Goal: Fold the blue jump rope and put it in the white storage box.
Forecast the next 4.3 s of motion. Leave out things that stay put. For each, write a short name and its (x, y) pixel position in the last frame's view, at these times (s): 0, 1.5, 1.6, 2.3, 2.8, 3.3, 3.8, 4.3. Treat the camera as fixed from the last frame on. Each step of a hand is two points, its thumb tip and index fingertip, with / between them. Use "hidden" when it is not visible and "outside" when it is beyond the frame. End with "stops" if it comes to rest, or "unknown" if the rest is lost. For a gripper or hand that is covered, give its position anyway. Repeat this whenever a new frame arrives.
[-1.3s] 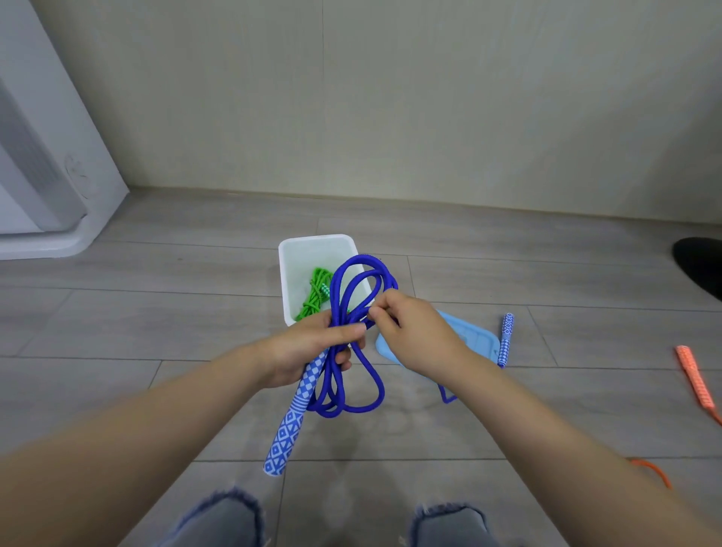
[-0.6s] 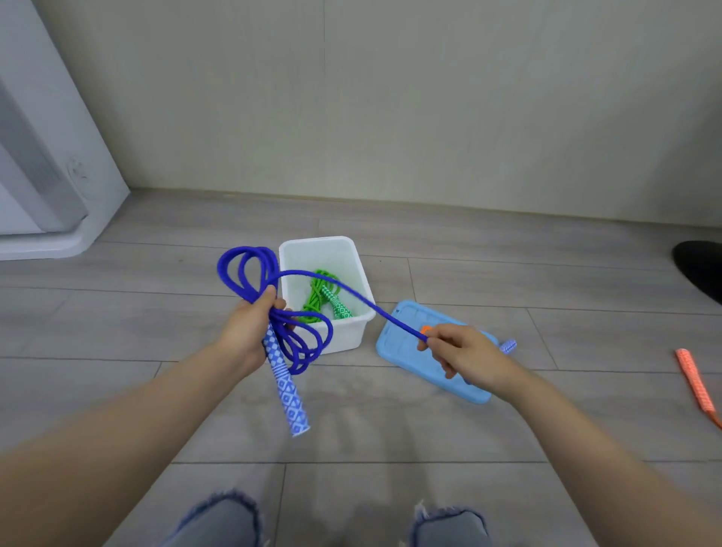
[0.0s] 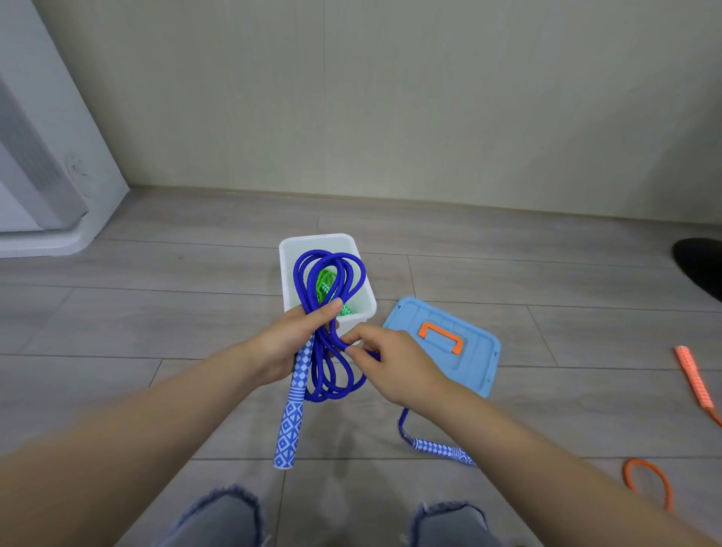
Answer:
blue jump rope: (325, 329) (364, 368) (355, 364) (337, 374) (362, 401) (344, 399) (344, 383) (359, 438)
left hand: (344, 305)/(350, 316) (349, 367)/(362, 353) (335, 359)/(345, 346) (329, 378)/(325, 366) (344, 402)/(353, 390) (327, 400)/(326, 394) (331, 392)/(338, 376) (336, 436)/(342, 426)
right hand: (348, 345)/(339, 344) (411, 333)/(423, 349) (419, 326)/(428, 344) (342, 319)/(338, 333) (372, 431)/(382, 435) (353, 339)/(371, 361) (333, 431)/(333, 464) (381, 403)/(407, 392)

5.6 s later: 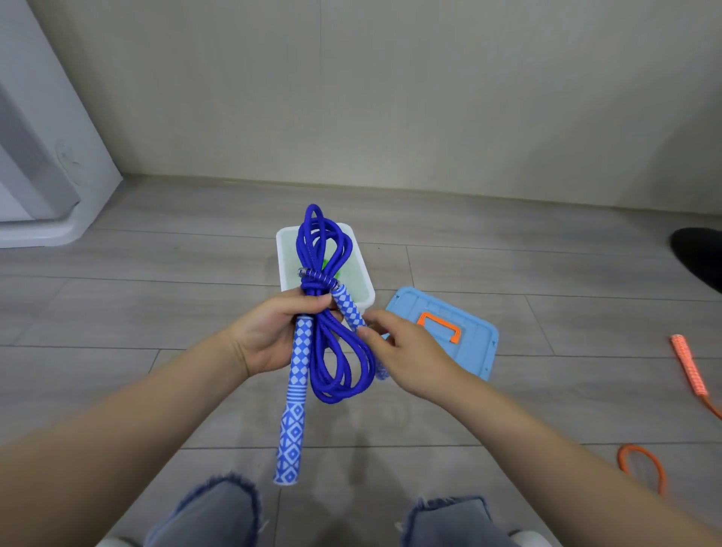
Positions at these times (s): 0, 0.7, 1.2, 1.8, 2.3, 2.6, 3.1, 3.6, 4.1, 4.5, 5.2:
blue jump rope: (323, 316) (336, 320) (338, 322) (333, 317) (338, 316) (330, 310) (329, 309) (344, 324) (347, 312) (334, 306) (306, 315)
left hand: (336, 307)/(349, 300) (350, 308)/(362, 295) (354, 311)/(363, 298) (343, 305)/(352, 293) (345, 308)/(354, 290) (332, 284)/(342, 285) (327, 278)/(344, 283) (355, 311)/(369, 314) (352, 293)/(362, 290) (352, 321)/(364, 301) (303, 267)/(302, 269)
right hand: (359, 326)/(350, 323) (344, 369)/(344, 355) (348, 372)/(348, 365) (359, 361)/(362, 349) (365, 363)/(364, 346) (359, 345)/(361, 328) (358, 351)/(354, 321) (376, 335)/(384, 332) (378, 325)/(366, 359) (383, 336)/(383, 345) (371, 362)/(366, 370)

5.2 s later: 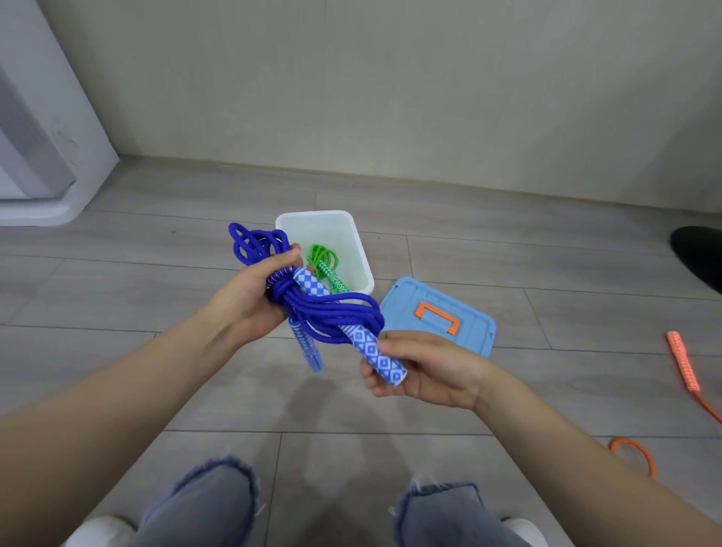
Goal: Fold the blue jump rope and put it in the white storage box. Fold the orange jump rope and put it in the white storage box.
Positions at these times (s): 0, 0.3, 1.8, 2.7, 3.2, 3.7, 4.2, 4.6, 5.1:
blue jump rope: (305, 299) (307, 306) (312, 280) (324, 252) (319, 250) (318, 273) stops
left hand: (302, 251)/(301, 253) (302, 251)/(303, 261) (287, 222)/(285, 236) (284, 227)/(283, 217) (308, 261)/(307, 240) (304, 288)/(303, 278) (313, 272)/(311, 267) (405, 269)/(412, 252) (522, 345)/(530, 323)
right hand: (369, 348)/(363, 356) (347, 342)/(367, 366) (332, 361)/(340, 320) (331, 273)/(338, 282) (329, 261)/(335, 252) (332, 285)/(333, 283) (342, 277)/(335, 269) (432, 280)/(426, 264) (560, 365)/(566, 356)

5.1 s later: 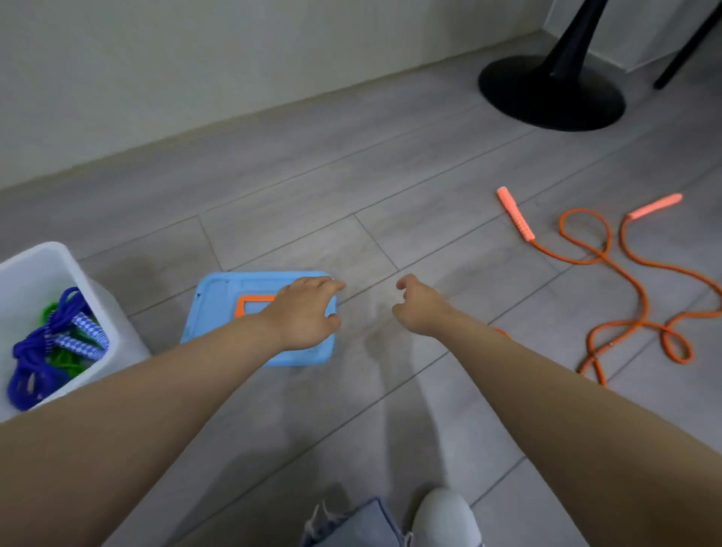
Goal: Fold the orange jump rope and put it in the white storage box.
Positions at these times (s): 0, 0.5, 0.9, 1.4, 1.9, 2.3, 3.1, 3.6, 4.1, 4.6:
orange jump rope: (632, 291) (635, 318) (549, 308) (460, 272) (406, 277) (410, 278) (401, 287) (341, 294) (335, 296) (321, 294)
left hand: (336, 315)/(342, 278) (380, 338)/(382, 308) (403, 322)/(396, 316) (284, 286)/(290, 296) (196, 291)/(191, 279) (253, 321)/(247, 295) (286, 336)/(293, 307) (274, 341)/(277, 309) (267, 360)/(281, 335) (264, 366)/(273, 362)
right hand: (395, 305)/(402, 286) (479, 343)/(496, 344) (383, 268)/(382, 267) (447, 331)/(453, 314) (453, 340)/(445, 312) (462, 310)/(461, 279) (449, 305)/(449, 303) (377, 315)/(359, 312) (359, 435)/(356, 399) (312, 371)/(312, 366)

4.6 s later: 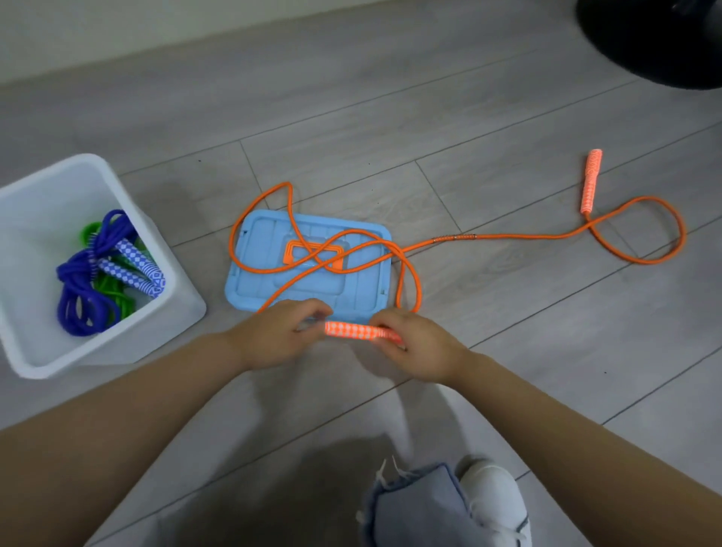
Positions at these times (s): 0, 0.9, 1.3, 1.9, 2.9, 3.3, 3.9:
orange jump rope: (389, 254) (238, 348) (45, 472) (98, 394) (0, 414) outside (72, 423)
right hand: (373, 336)/(371, 330) outside outside (25, 281)/(113, 288) unknown

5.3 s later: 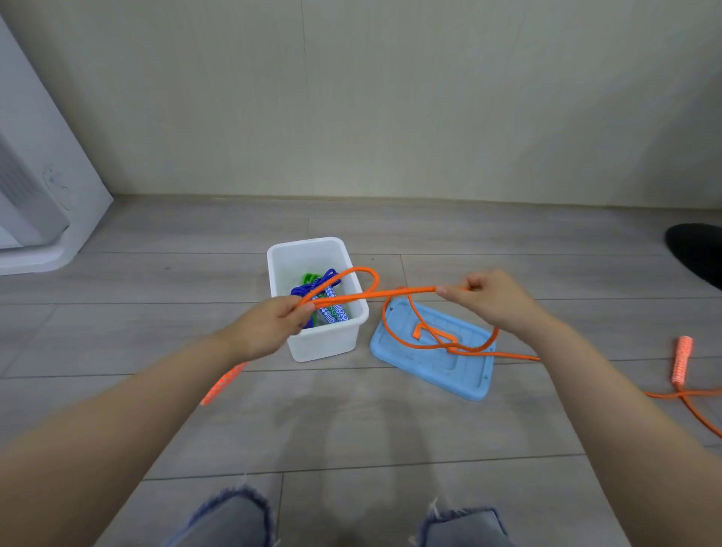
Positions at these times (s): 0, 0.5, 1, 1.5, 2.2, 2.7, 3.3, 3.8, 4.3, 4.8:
orange jump rope: (378, 299) (363, 315) (360, 326) (331, 306) (331, 351) (356, 351) (360, 350) (358, 295) (368, 183) (407, 146)
left hand: (313, 302)/(301, 326) (338, 308)/(346, 323) (363, 321)/(359, 344) (332, 273)/(338, 286) (302, 330)/(313, 335) (359, 365)/(345, 366) (358, 349)/(364, 367) (356, 305)/(354, 316) (381, 182)/(375, 201) (463, 142)/(439, 159)
right hand: (436, 287)/(466, 304) (382, 284)/(379, 294) (366, 290)/(372, 292) (370, 397)/(351, 391) (419, 331)/(414, 348) (392, 289)/(379, 307) (398, 288)/(389, 308) (430, 247)/(428, 255) (439, 78)/(432, 112) outside

